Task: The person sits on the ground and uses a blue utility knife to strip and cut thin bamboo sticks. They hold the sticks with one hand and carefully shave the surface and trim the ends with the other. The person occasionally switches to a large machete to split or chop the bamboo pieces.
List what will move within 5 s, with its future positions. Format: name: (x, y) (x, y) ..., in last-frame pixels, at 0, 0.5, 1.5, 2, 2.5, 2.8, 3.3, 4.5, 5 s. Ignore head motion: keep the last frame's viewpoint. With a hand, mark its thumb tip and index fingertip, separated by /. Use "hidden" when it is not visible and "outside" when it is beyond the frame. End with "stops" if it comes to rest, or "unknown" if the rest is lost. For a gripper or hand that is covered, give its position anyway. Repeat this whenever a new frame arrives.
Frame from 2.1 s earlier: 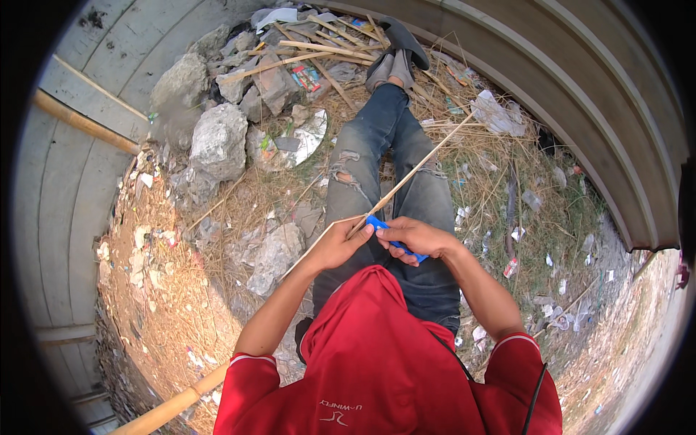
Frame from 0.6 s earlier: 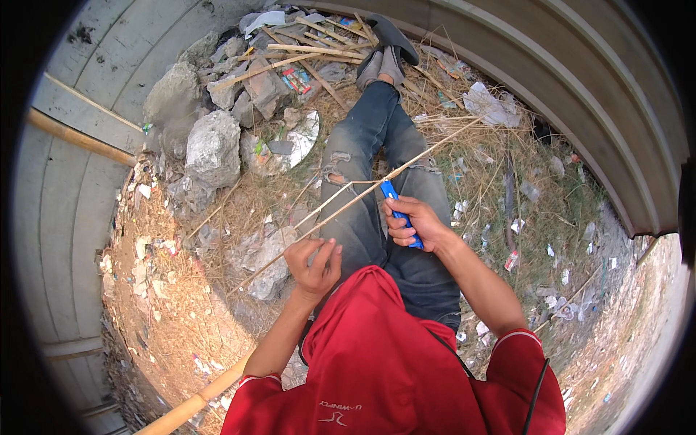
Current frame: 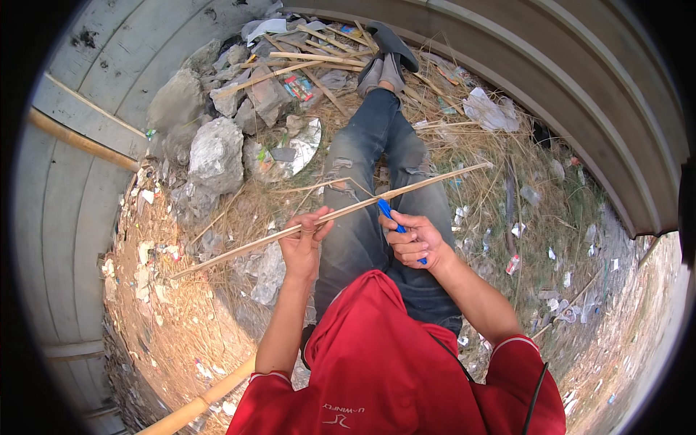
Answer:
long bamboo strip: (339, 213) (293, 162) (443, 87) (456, 85) (453, 87) (434, 83) (447, 82) (448, 87) (443, 90)
blue utility knife: (401, 229) (489, 230) (484, 273) stops
large machete: (511, 212) (511, 212) (510, 206) (558, 152) (472, 176) (529, 140) (480, 178) (518, 151) (485, 180)
left hand: (307, 218)/(315, 217) (325, 148)/(321, 139) (459, 116)/(455, 96) (460, 111)/(454, 103) (458, 108)/(450, 99) (442, 101)/(434, 94) (456, 97)/(447, 91) (452, 99)/(446, 93) (448, 104)/(442, 98)
right hand: (395, 212)/(398, 225) (476, 223)/(474, 230) (503, 236)/(509, 241) (531, 211)/(522, 220) (468, 217)/(461, 231) (503, 207)/(491, 220) (469, 214)/(466, 231) (490, 214)/(482, 225) (473, 210)/(468, 227)

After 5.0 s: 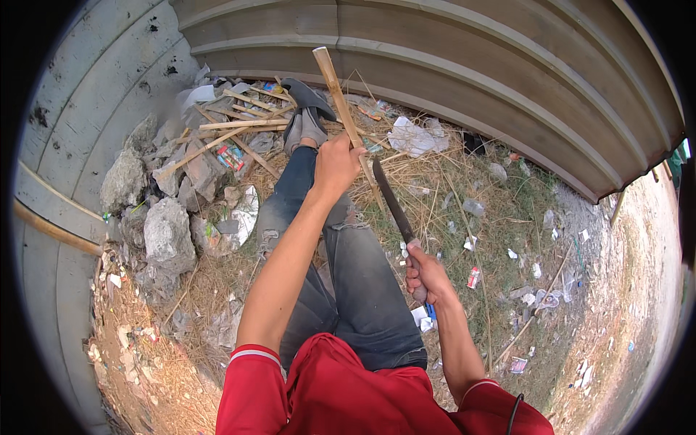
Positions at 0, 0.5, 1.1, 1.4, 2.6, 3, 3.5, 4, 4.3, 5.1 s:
long bamboo strip: (355, 139) (359, 133) (373, 129) (377, 123) (362, 123) (351, 129) (346, 135) (353, 134) (355, 132) (304, 151)
large machete: (402, 225) (399, 227) (401, 232) (409, 223) (401, 214) (395, 205) (408, 231) (410, 240) (404, 263) (403, 273)
left hand: (361, 152)/(355, 148) (365, 149)/(360, 143) (378, 149)/(370, 142) (382, 141)/(375, 135) (368, 141)/(360, 135) (359, 146)/(351, 142) (359, 150)/(354, 146) (365, 150)/(360, 145) (361, 151)/(355, 147) (324, 159)/(319, 157)
right hand: (410, 247)/(409, 265) (404, 254)/(406, 268) (401, 259)/(405, 271) (416, 245)/(414, 262) (399, 262)/(401, 275) (398, 256)/(402, 271) (411, 255)/(411, 271) (412, 255)/(413, 271) (399, 275)/(405, 284) (402, 282)/(411, 289)

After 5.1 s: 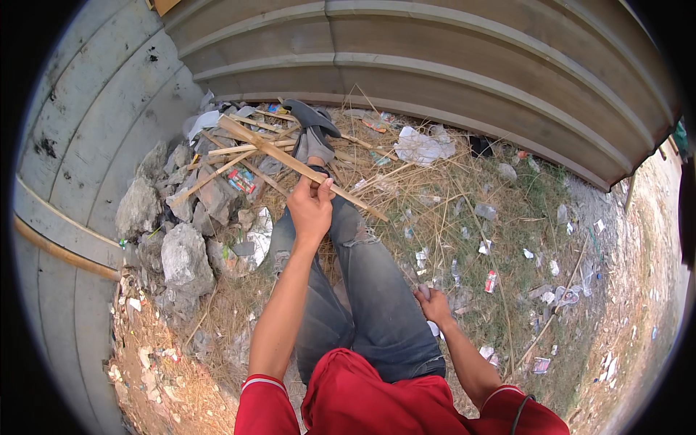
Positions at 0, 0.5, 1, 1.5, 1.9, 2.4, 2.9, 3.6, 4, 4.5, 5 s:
long bamboo strip: (307, 172) (247, 212) (329, 297) (327, 307) (327, 278) (322, 322) (267, 301) (250, 209) (281, 209) (294, 223) (285, 218)
blue utility knife: (449, 311) (449, 311) (442, 309) (423, 282) (341, 309) (444, 183) (263, 283) (190, 196) (238, 161) (319, 111) (320, 87)
large machete: (415, 283) (476, 265) (477, 273) (477, 273) (477, 273) (477, 273) (477, 273) hidden hidden hidden hidden
left hand: (327, 178)/(323, 177) (188, 239)/(189, 234) (280, 333)/(292, 328) (349, 290)/(343, 272) (328, 288)/(326, 270) (318, 342)/(323, 328) (271, 324)/(281, 307) (250, 210)/(264, 190) (283, 214)/(290, 200) (299, 223)/(303, 208) (280, 222)/(288, 213)
right hand: (417, 291)/(427, 297) (463, 299)/(476, 291) (445, 313)/(454, 299) (434, 267)/(435, 256) (343, 288)/(361, 282) (439, 169)/(449, 181) (336, 205)/(320, 220) (257, 202)/(273, 184) (294, 201)/(308, 189) (341, 124)/(355, 122) (339, 103)/(360, 114)

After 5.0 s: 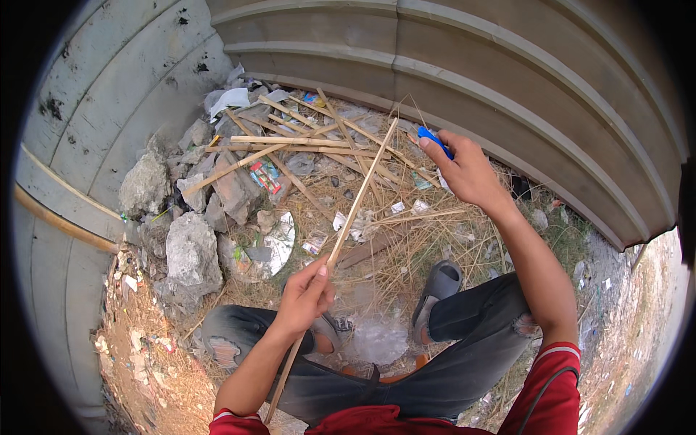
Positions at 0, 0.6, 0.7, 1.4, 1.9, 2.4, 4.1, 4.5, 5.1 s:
long bamboo strip: (331, 263) (330, 264) (344, 272) (330, 261) (346, 274) (339, 266) (342, 276) (333, 259) (339, 270)
blue utility knife: (436, 144) (390, 168) (447, 130) (379, 188) (462, 122) (361, 271) (400, 163) (364, 254) (386, 186)
left hand: (327, 270)/(333, 255) (334, 274)/(335, 256) (338, 282)/(340, 263) (314, 274)/(339, 269) (329, 287)/(355, 297) (323, 276)/(342, 259) (328, 285)/(350, 272) (324, 268)/(334, 246) (339, 270)/(344, 248)
right hand: (425, 143)/(441, 158) (388, 176)/(406, 188) (428, 133)/(441, 152) (370, 195)/(388, 197) (453, 125)/(460, 149) (358, 275)/(375, 265) (390, 164)/(409, 178) (360, 256)/(382, 256) (378, 190)/(401, 196)

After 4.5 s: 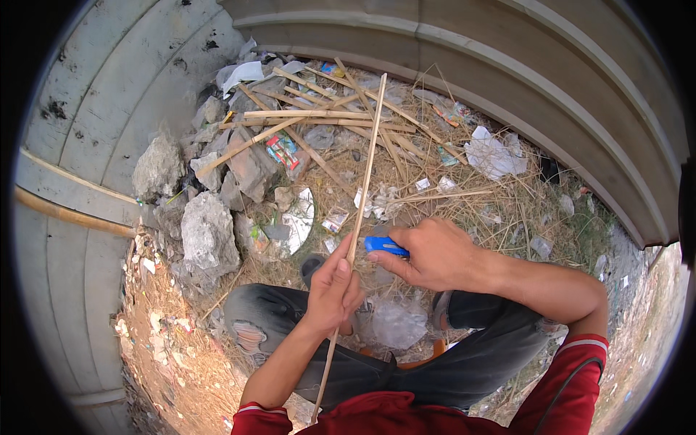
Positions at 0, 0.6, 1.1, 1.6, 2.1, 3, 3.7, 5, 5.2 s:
long bamboo strip: (352, 250) (359, 261) (356, 264) (368, 262) (350, 261) (357, 266) (358, 264) (371, 267) (372, 265)
blue utility knife: (386, 247) (410, 168) (470, 122) (414, 175) (379, 233) (418, 170) (401, 202) (432, 160) (431, 163)
left hand: (342, 261)/(353, 234) (359, 262)/(365, 236) (352, 284)/(352, 252) (367, 282)/(367, 248) (349, 272)/(358, 246) (359, 292)/(354, 258) (358, 290)/(357, 256) (356, 288)/(376, 269) (354, 288)/(379, 272)
right hand: (381, 250)/(405, 248) (402, 173)/(426, 179) (445, 126)/(452, 143) (393, 187)/(405, 187) (378, 232)/(404, 224) (407, 173)/(431, 186) (391, 213)/(419, 211) (407, 175)/(418, 181) (404, 181)/(415, 184)

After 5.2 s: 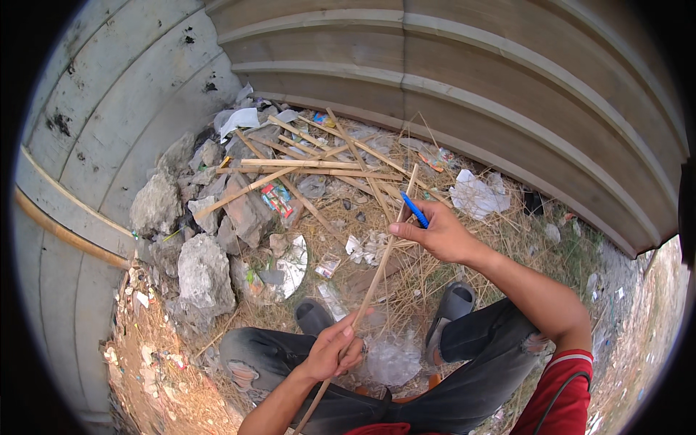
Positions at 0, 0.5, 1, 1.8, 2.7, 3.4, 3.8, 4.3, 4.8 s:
long bamboo strip: (364, 304) (369, 299) (308, 291) (244, 284) (229, 292) (220, 297) (218, 289) stops
blue utility knife: (415, 211) (422, 207) (433, 196) (461, 194) (500, 268) (552, 198) (464, 279) (457, 279) (452, 281)
left hand: (348, 325)/(371, 311) (349, 322)/(372, 310) (300, 294)/(317, 273) (236, 290)/(245, 266) (220, 295)/(229, 270) (208, 302)/(221, 277) stops
right hand: (391, 229)/(402, 231) (403, 227)/(406, 229) (416, 179)/(412, 202) (457, 205)/(464, 202) (497, 271)/(502, 263) (525, 206)/(530, 207) (462, 287)/(468, 278) (455, 286)/(463, 276) (451, 287)/(458, 277)

